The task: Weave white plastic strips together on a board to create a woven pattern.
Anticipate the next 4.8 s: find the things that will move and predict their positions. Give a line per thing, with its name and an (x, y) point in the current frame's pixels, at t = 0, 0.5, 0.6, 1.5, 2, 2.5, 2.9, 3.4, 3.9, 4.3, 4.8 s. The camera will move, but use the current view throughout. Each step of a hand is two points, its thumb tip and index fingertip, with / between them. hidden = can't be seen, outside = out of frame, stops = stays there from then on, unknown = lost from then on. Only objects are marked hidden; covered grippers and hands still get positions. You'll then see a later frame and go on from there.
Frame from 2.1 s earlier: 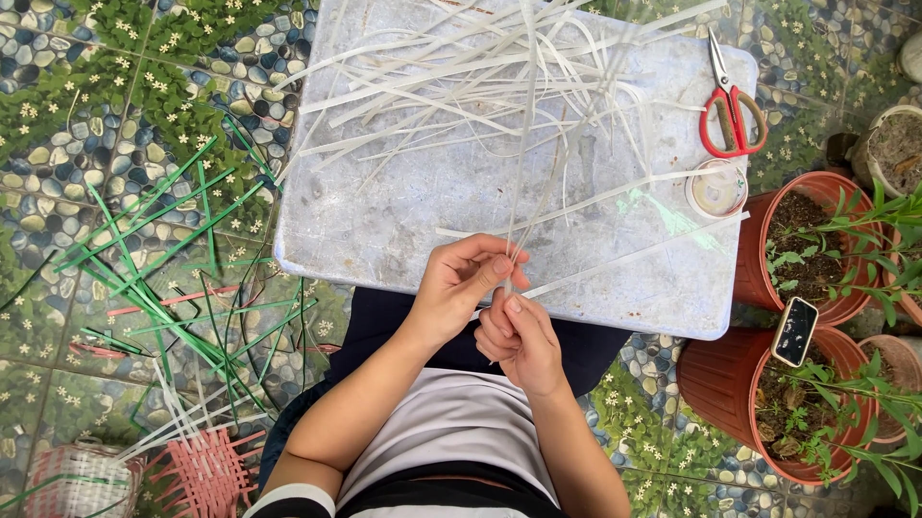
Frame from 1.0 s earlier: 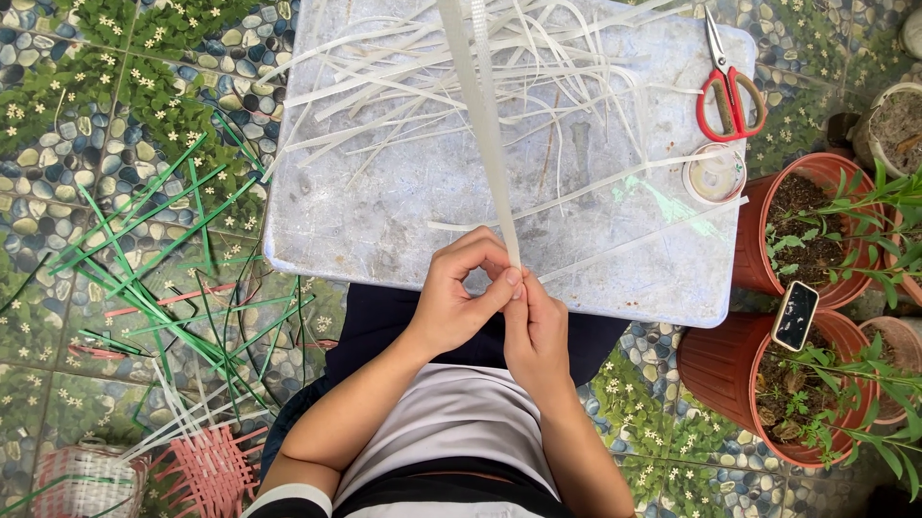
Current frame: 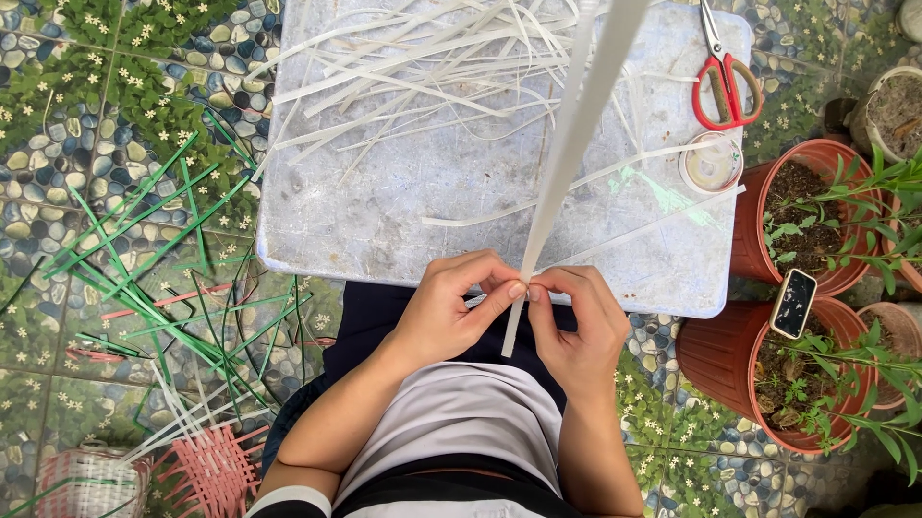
bunch of long white plastic strips: (572, 144) (554, 144) (556, 144) (683, 173) (657, 166) (663, 169) (681, 172) (699, 177) (671, 167) (679, 165) (743, 186)
left hand: (520, 284)/(524, 289) (528, 292)/(531, 296) (528, 293)/(531, 297) (573, 307)/(575, 311) (571, 312)/(573, 318) (569, 311)/(567, 318) (566, 312)/(565, 319) (574, 326)/(571, 332) (571, 320)/(565, 328) (569, 321)/(567, 325) (554, 303)/(551, 312)
right hand: (538, 278)/(534, 284) (607, 291)/(595, 306) (664, 298)/(644, 319) (593, 285)/(592, 300) (689, 304)/(690, 314) (584, 292)/(588, 283) (596, 285)/(584, 298) (657, 286)/(638, 294) (811, 311)/(769, 345) (616, 281)/(614, 266) (609, 271)/(599, 282)

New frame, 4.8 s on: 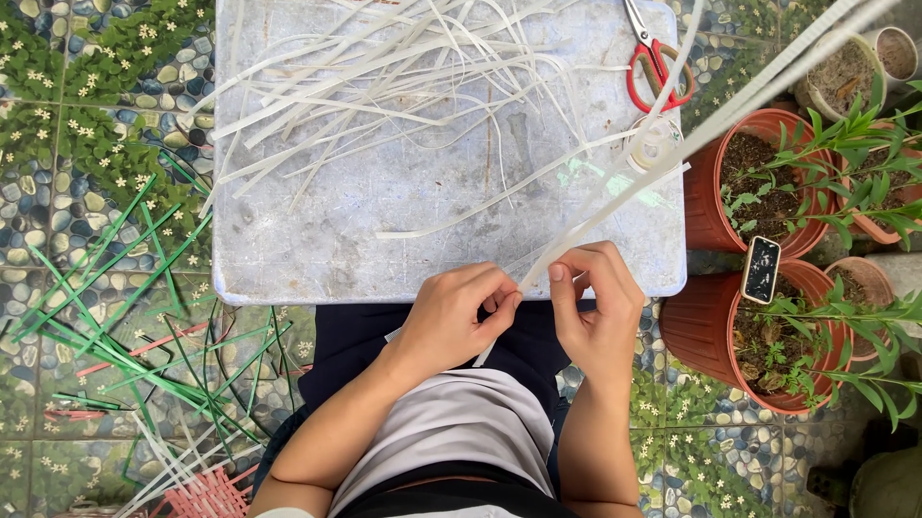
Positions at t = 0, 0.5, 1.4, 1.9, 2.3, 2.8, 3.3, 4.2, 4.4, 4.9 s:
bunch of long white plastic strips: (670, 161) (607, 154) (654, 161) (632, 159) (639, 164) (628, 164) (656, 166) (620, 165) (613, 164) (588, 166)
left hand: (514, 297)/(511, 305) (515, 309)/(512, 315) (520, 314)/(517, 320) stops
right hand: (558, 259)/(551, 270) (719, 269)/(677, 307) (571, 261)/(564, 267) (621, 260)/(614, 269) (568, 261)/(567, 266) (562, 266)/(556, 278) (568, 265)/(565, 272) (566, 267)/(562, 277) (564, 270)/(559, 285) (605, 247)/(608, 222)

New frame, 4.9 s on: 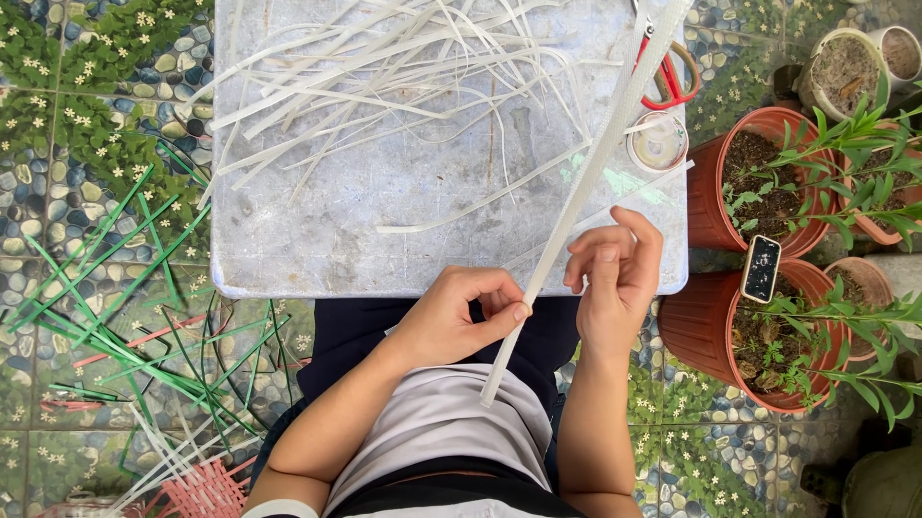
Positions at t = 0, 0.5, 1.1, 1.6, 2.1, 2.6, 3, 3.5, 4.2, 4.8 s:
bunch of long white plastic strips: (596, 161) (709, 186) (708, 189) (659, 136) (678, 144) (691, 144) (704, 195) (712, 266) (708, 256) (707, 239)
left hand: (528, 311)/(523, 317) (524, 295)/(523, 284) (511, 281)/(522, 265) (507, 275)/(523, 259) (505, 274)/(521, 263) (497, 266)/(521, 241) (506, 269)/(522, 245) (507, 275)/(525, 256) (500, 275)/(514, 257) (508, 274)/(520, 264)
right hand: (611, 244)/(615, 218) (552, 261)/(544, 260) (548, 255)/(545, 253) (539, 248)/(536, 242) (537, 255)/(535, 252) (563, 242)/(537, 241) (554, 243)/(543, 243) (545, 256)/(534, 257) (636, 248)/(622, 244) (640, 251)/(626, 243)

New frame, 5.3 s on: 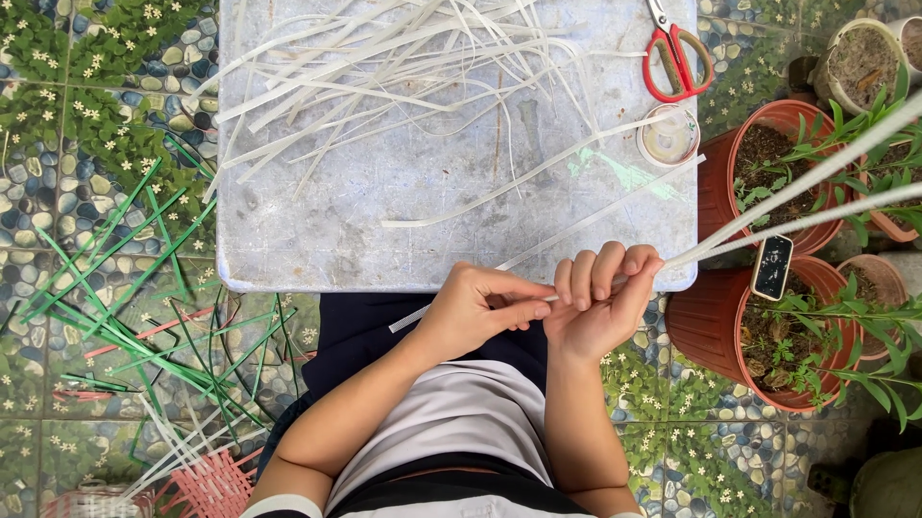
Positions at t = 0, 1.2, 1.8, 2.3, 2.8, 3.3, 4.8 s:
bunch of long white plastic strips: (735, 230) (724, 175) (721, 167) (725, 232) (722, 216) (319, 151) (274, 140)
left hand: (543, 312)/(551, 289) (536, 318)/(546, 306) (532, 313)/(529, 312) (536, 310)/(534, 309) (530, 318)/(531, 307) (383, 237)/(426, 243) (411, 215)/(441, 200)
right hand: (658, 263)/(630, 268) (620, 244)/(606, 262) (601, 249)/(591, 270) (615, 268)/(603, 288) (597, 264)/(591, 287) (456, 312)/(479, 333) (472, 259)/(470, 283)

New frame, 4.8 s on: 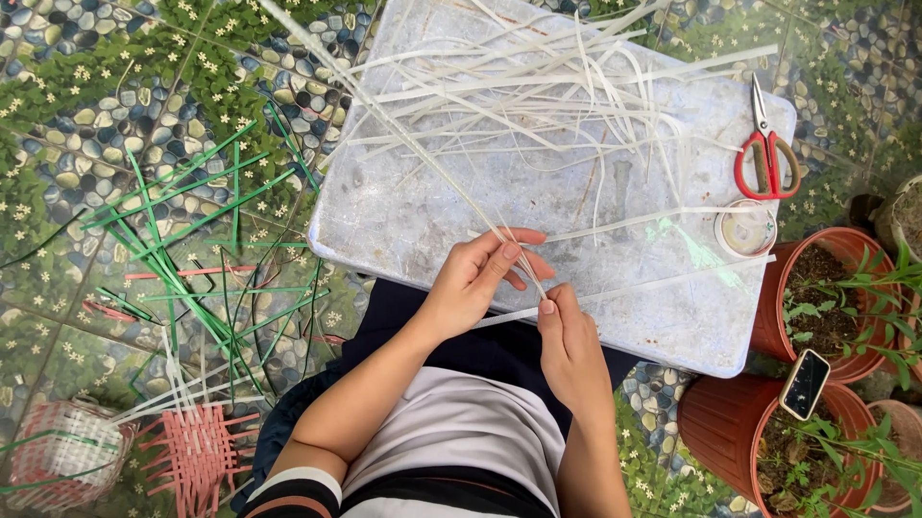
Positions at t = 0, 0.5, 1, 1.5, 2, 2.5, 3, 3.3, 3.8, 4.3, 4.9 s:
bunch of long white plastic strips: (415, 147) (443, 150) (434, 147) (338, 197) (311, 224) (318, 215) (326, 232) (328, 220) (299, 242) (359, 165) (806, 218)
left hand: (517, 246)/(545, 240) (522, 249)/(547, 238) (531, 254)/(542, 262) (366, 223)/(404, 232) (286, 215)/(288, 180) (298, 213)/(305, 186) (270, 216)/(287, 188) (307, 220)/(334, 202) (258, 239)/(314, 270) (392, 234)/(416, 178) (514, 337)/(524, 313)
right hand: (553, 301)/(541, 322) (548, 307)/(542, 324) (549, 307)/(540, 327) (527, 334)/(544, 359) (521, 340)/(537, 366) (527, 336)/(544, 363) (508, 343)/(524, 371) (495, 347)/(524, 369) (490, 353)/(518, 371) (538, 322)/(550, 364) (687, 297)/(652, 327)

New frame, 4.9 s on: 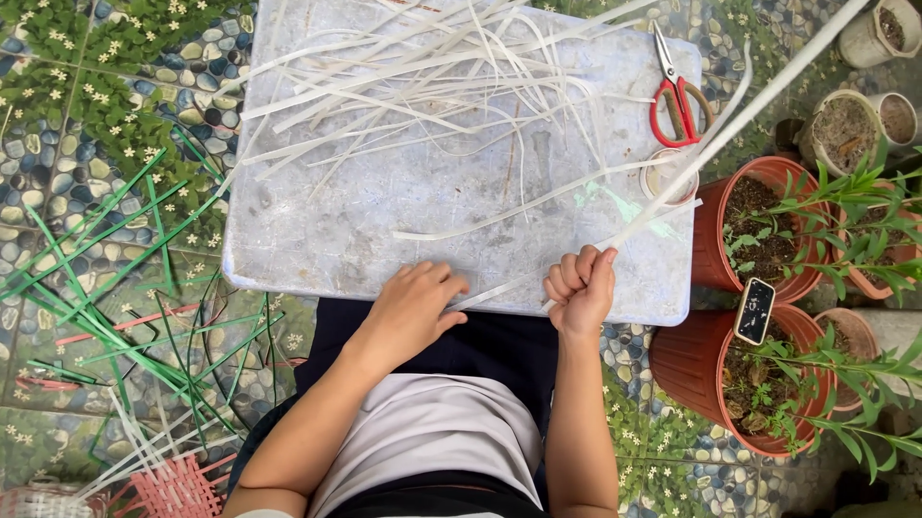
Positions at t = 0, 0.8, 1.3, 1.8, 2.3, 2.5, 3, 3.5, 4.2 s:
bunch of long white plastic strips: (709, 151) (691, 151) (667, 144) (719, 153) (747, 201) (672, 157) (679, 142) (675, 137) (636, 134)
single straight white plastic strip: (565, 262) (506, 265) stops
left hand: (459, 320)/(465, 295) (431, 281)/(433, 263) (431, 280)/(430, 260) (430, 277)/(429, 261) stops
right hand: (616, 249)/(590, 284) (614, 248)/(587, 281) (613, 247)/(587, 283) (621, 255)/(590, 287) (623, 246)/(591, 279) (620, 243)/(589, 277) (615, 242)/(589, 277) (602, 233)/(585, 270) (590, 231)/(583, 267)

